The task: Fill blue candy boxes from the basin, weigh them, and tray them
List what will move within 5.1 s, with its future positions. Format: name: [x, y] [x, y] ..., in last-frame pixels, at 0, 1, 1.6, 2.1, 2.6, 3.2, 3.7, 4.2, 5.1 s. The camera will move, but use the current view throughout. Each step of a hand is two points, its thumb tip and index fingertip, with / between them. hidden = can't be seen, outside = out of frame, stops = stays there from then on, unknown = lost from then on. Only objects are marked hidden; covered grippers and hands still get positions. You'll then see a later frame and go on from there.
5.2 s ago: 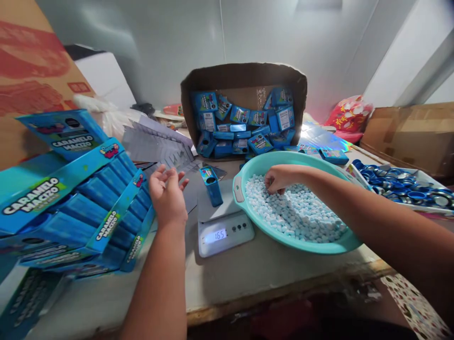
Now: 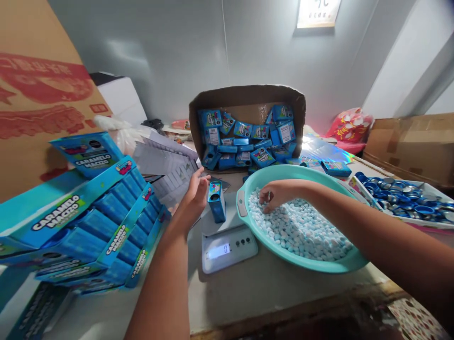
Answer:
blue candy box: [216, 202] [216, 202] [216, 202] [216, 202] [216, 202] [218, 193] [231, 174] [220, 180] [220, 197]
left hand: [203, 178]/[205, 168] [201, 173]/[204, 174] [175, 172]/[182, 173] [174, 172]/[181, 174] [184, 172]/[188, 173] [229, 204]/[207, 167] [235, 187]/[253, 166] [237, 194]/[195, 156] [173, 174]/[165, 178]
right hand: [265, 215]/[261, 205] [266, 215]/[265, 208] [266, 215]/[266, 208] [266, 215]/[267, 207] [266, 215]/[267, 207] [261, 207]/[262, 205] [249, 171]/[251, 188] [259, 200]/[265, 201] [267, 216]/[264, 212]

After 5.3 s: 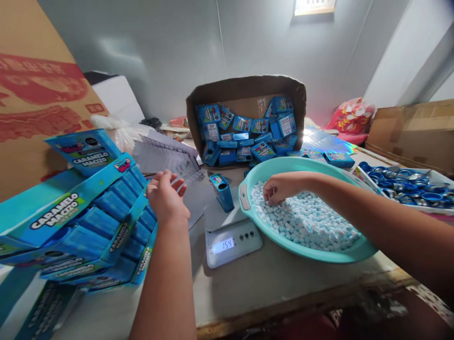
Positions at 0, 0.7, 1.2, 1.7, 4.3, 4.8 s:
blue candy box: [222, 193] [222, 193] [222, 193] [222, 193] [55, 139] [80, 145]
left hand: [169, 172]/[164, 174] [173, 171]/[174, 176] [176, 172]/[174, 177] [177, 171]/[176, 177] [84, 128]/[25, 133] unknown
right hand: [271, 206]/[268, 205] [269, 193]/[267, 195] [236, 171]/[229, 175] [253, 176]/[251, 175] unknown

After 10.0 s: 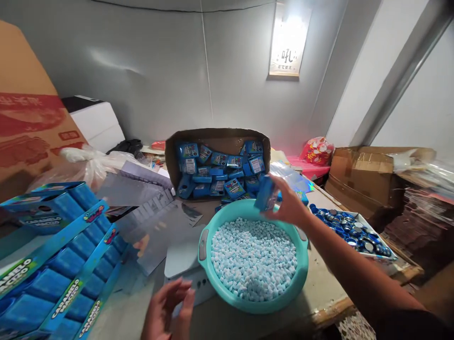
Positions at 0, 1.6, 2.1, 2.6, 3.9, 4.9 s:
blue candy box: [267, 194] [225, 233] [196, 226] [195, 211] [217, 218] [219, 216]
left hand: [189, 289]/[179, 279] [221, 230]/[210, 220] [185, 217]/[192, 218] [188, 217]/[195, 213] [221, 221]/[207, 213] [228, 224]/[218, 214]
right hand: [259, 213]/[266, 174] [246, 246]/[236, 219] unknown

